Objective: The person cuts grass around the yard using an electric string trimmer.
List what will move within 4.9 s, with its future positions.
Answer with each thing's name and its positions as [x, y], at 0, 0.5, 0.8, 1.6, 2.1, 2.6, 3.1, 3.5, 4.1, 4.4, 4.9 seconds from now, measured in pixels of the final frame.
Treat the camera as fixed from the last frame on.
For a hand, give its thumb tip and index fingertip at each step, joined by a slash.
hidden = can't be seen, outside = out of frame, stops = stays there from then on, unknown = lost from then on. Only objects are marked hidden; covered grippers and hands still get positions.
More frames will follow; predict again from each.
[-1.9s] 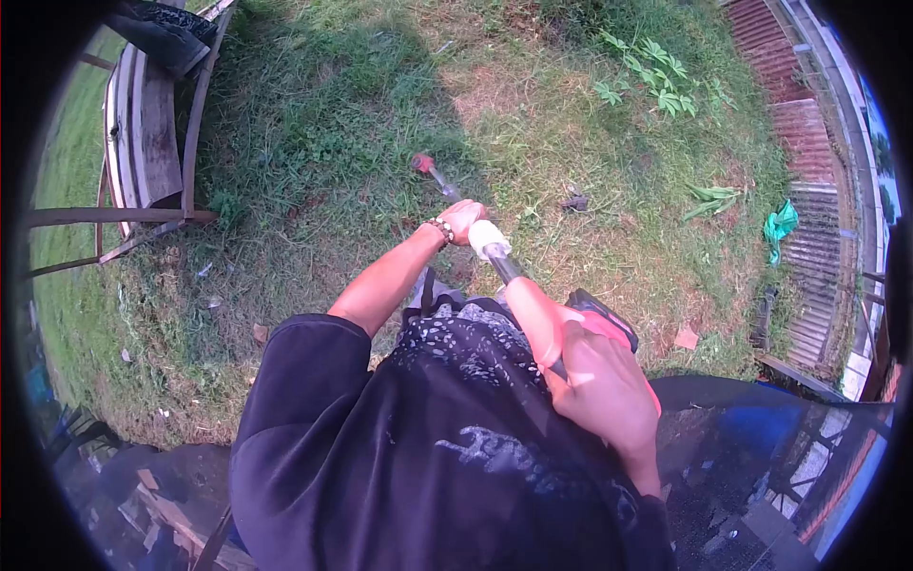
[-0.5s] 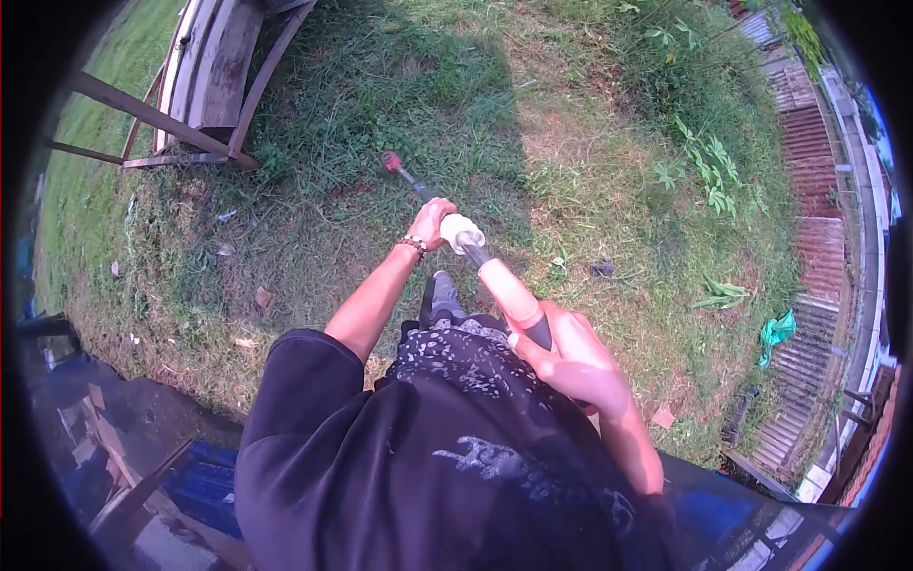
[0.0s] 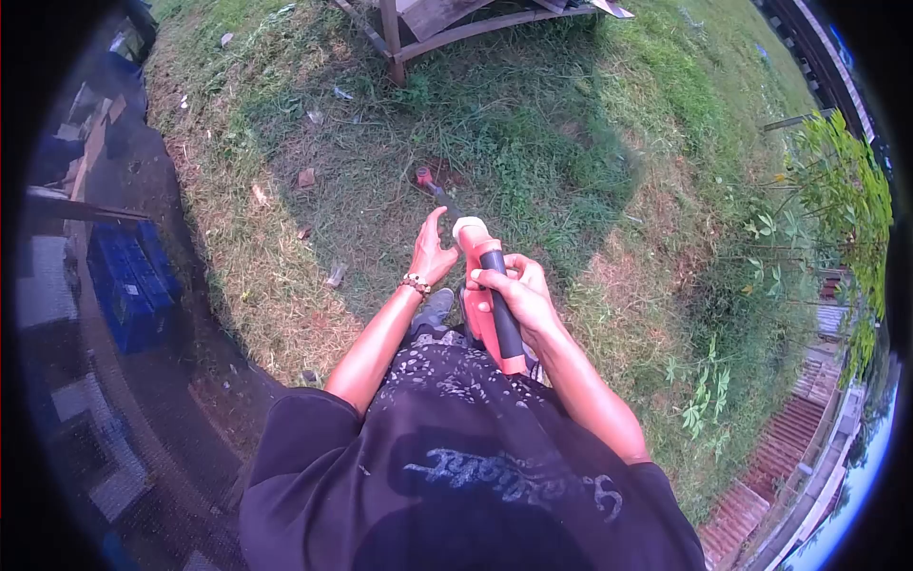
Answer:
red electric string trimmer: [469, 233] [403, 235] [317, 254] [308, 131] [266, 59] [196, 45] [189, 20] [189, 3] [176, 12] stops
left hand: [463, 240]/[445, 212] [405, 312]/[387, 270] [318, 328]/[303, 279] [208, 147]/[227, 117] [189, 60]/[212, 44] [147, 60]/[164, 45] [152, 28]/[158, 34] [157, 11]/[158, 20] [140, 18]/[148, 17] [137, 17]/[145, 17] [148, 7]/[151, 9]
right hand: [478, 273]/[495, 263] [394, 253]/[414, 234] [330, 232]/[329, 237] [348, 132]/[353, 149] [286, 75]/[291, 90] [221, 46]/[226, 56] [210, 19]/[213, 27] [208, 3]/[210, 10] [200, 14]/[201, 17] [198, 21]/[205, 23] [187, 20]/[191, 22]

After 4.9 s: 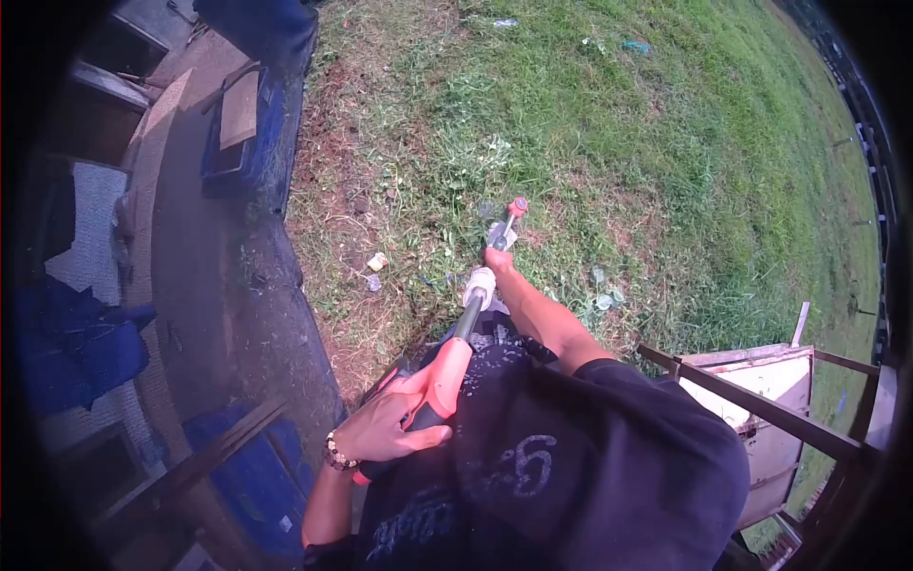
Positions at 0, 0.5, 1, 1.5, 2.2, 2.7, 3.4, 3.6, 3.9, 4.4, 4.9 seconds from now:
red electric string trimmer: [479, 287] [475, 223] [486, 240] [426, 175] [465, 150] [457, 63] [461, 75] [452, 70] [430, 25] [452, 41] [452, 25]
left hand: [446, 437]/[445, 403] [460, 339]/[458, 310] [408, 279]/[430, 234] [364, 245]/[368, 231] [385, 118]/[409, 115] [413, 12]/[416, 24] [348, 6]/[369, 12] outside outside outside outside
right hand: [487, 254]/[490, 259] [475, 207]/[475, 213] [504, 238]/[507, 243] [442, 166]/[449, 170] [493, 169]/[501, 180] [468, 94]/[472, 104] [479, 119]/[476, 125] [471, 120]/[471, 128] [444, 59]/[445, 64] [472, 84]/[473, 94] [473, 66]/[473, 68]

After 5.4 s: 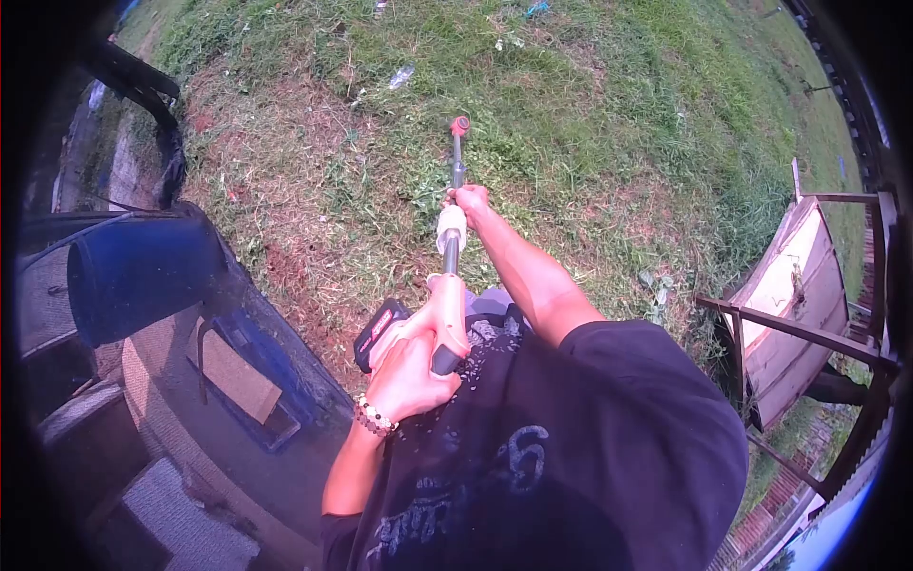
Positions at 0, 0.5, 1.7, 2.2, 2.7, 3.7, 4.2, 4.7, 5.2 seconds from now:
red electric string trimmer: [452, 227] [524, 270] [477, 157] [530, 194] [521, 185] [525, 168] [542, 188] [499, 141] [496, 138]
left hand: [447, 371]/[437, 341] [468, 360]/[480, 335] [489, 253]/[486, 189] [492, 247]/[504, 231] [481, 238]/[489, 222] [488, 217]/[509, 191] [499, 207]/[501, 206] [509, 197]/[509, 134] [494, 187]/[496, 129]
right hand: [448, 192]/[448, 192] [532, 245]/[534, 250] [460, 141]/[463, 144] [515, 186]/[514, 187] [511, 180]/[510, 181] [518, 163]/[517, 166] [539, 189]/[538, 193] [486, 136]/[488, 143] [488, 136]/[491, 143]

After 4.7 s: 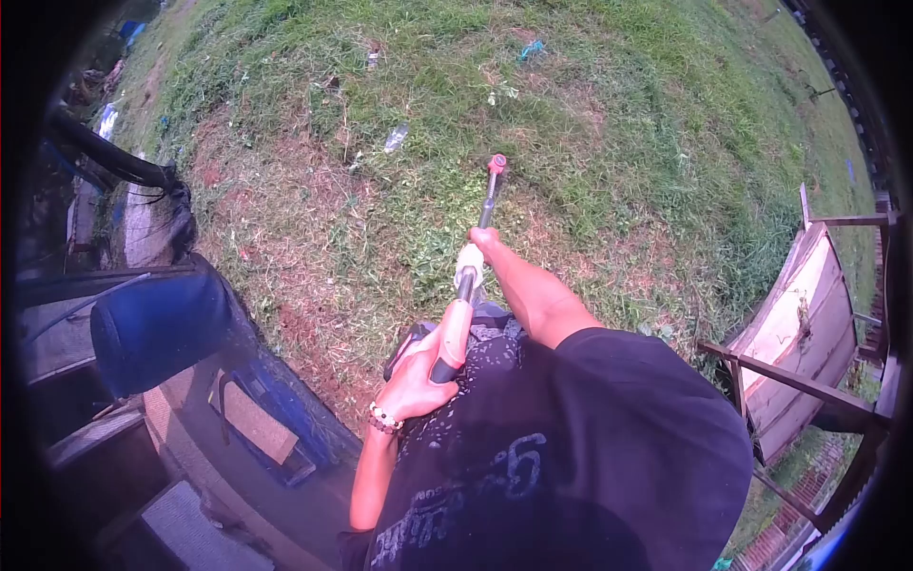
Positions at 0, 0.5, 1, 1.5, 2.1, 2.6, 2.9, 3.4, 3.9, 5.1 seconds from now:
red electric string trimmer: [469, 266] [467, 261] [498, 281] [452, 244] [369, 226] [330, 195] [346, 183] [396, 192] [370, 150] [391, 146]
left hand: [452, 379]/[456, 314] [441, 367]/[446, 304] [421, 343]/[452, 313] [373, 314]/[395, 268] [275, 296]/[302, 259] [267, 278]/[279, 221] [280, 255]/[294, 219] [295, 237]/[314, 227] [319, 204]/[328, 169] [332, 187]/[351, 144]
right hand: [468, 233]/[471, 237] [470, 233]/[475, 236] [518, 264]/[522, 268] [477, 230]/[486, 234] [406, 213]/[415, 217] [352, 182]/[362, 187] [369, 173]/[377, 179] [427, 184]/[436, 197] [386, 145]/[395, 152] [411, 143]/[422, 150]

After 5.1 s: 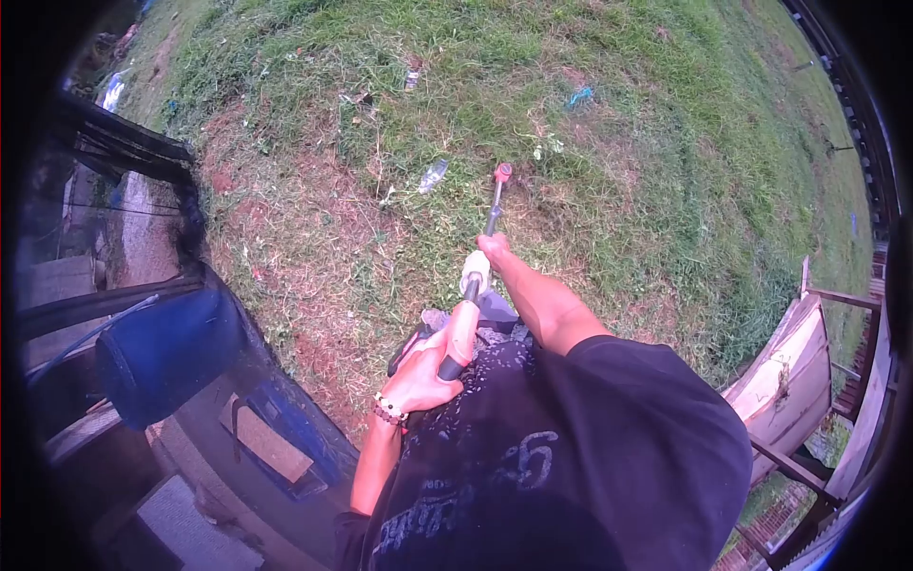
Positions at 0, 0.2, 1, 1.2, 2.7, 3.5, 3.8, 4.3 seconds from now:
red electric string trimmer: [475, 273] [459, 254] [520, 299] [518, 285] [517, 236] [353, 145] [340, 127] [374, 121]
left hand: [456, 383]/[464, 321] [454, 368]/[459, 314] [463, 368]/[487, 332] [469, 362]/[489, 321] [488, 299]/[502, 269] [281, 191]/[296, 169] [273, 171]/[282, 158] [276, 135]/[300, 120]
right hand: [478, 240]/[485, 243] [456, 219]/[463, 223] [534, 275]/[535, 280] [528, 262]/[529, 269] [519, 223]/[520, 229] [375, 146]/[382, 154] [362, 126]/[368, 136] [408, 125]/[410, 135]

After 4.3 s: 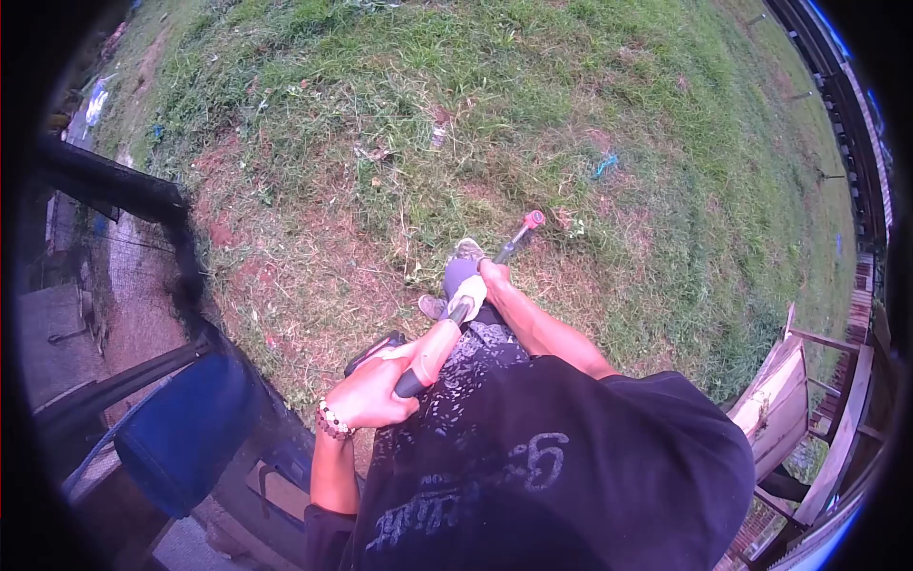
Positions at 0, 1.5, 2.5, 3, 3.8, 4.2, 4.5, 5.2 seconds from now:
red electric string trimmer: [468, 297] [465, 197] [480, 177] [461, 162] [374, 52] [333, 23] [291, 4] [230, 28]
left hand: [414, 402]/[425, 361] [465, 288]/[465, 245] [476, 222]/[468, 216] [427, 227]/[427, 216] [285, 85]/[293, 64] [265, 62]/[270, 59] [264, 16]/[260, 23] outside/[241, 1]
right hand: [477, 260]/[475, 266] [452, 178]/[456, 186] [482, 180]/[482, 188] [462, 168]/[463, 171] [411, 55]/[415, 58] [360, 21]/[363, 24] [302, 8]/[304, 8] [228, 50]/[231, 53]

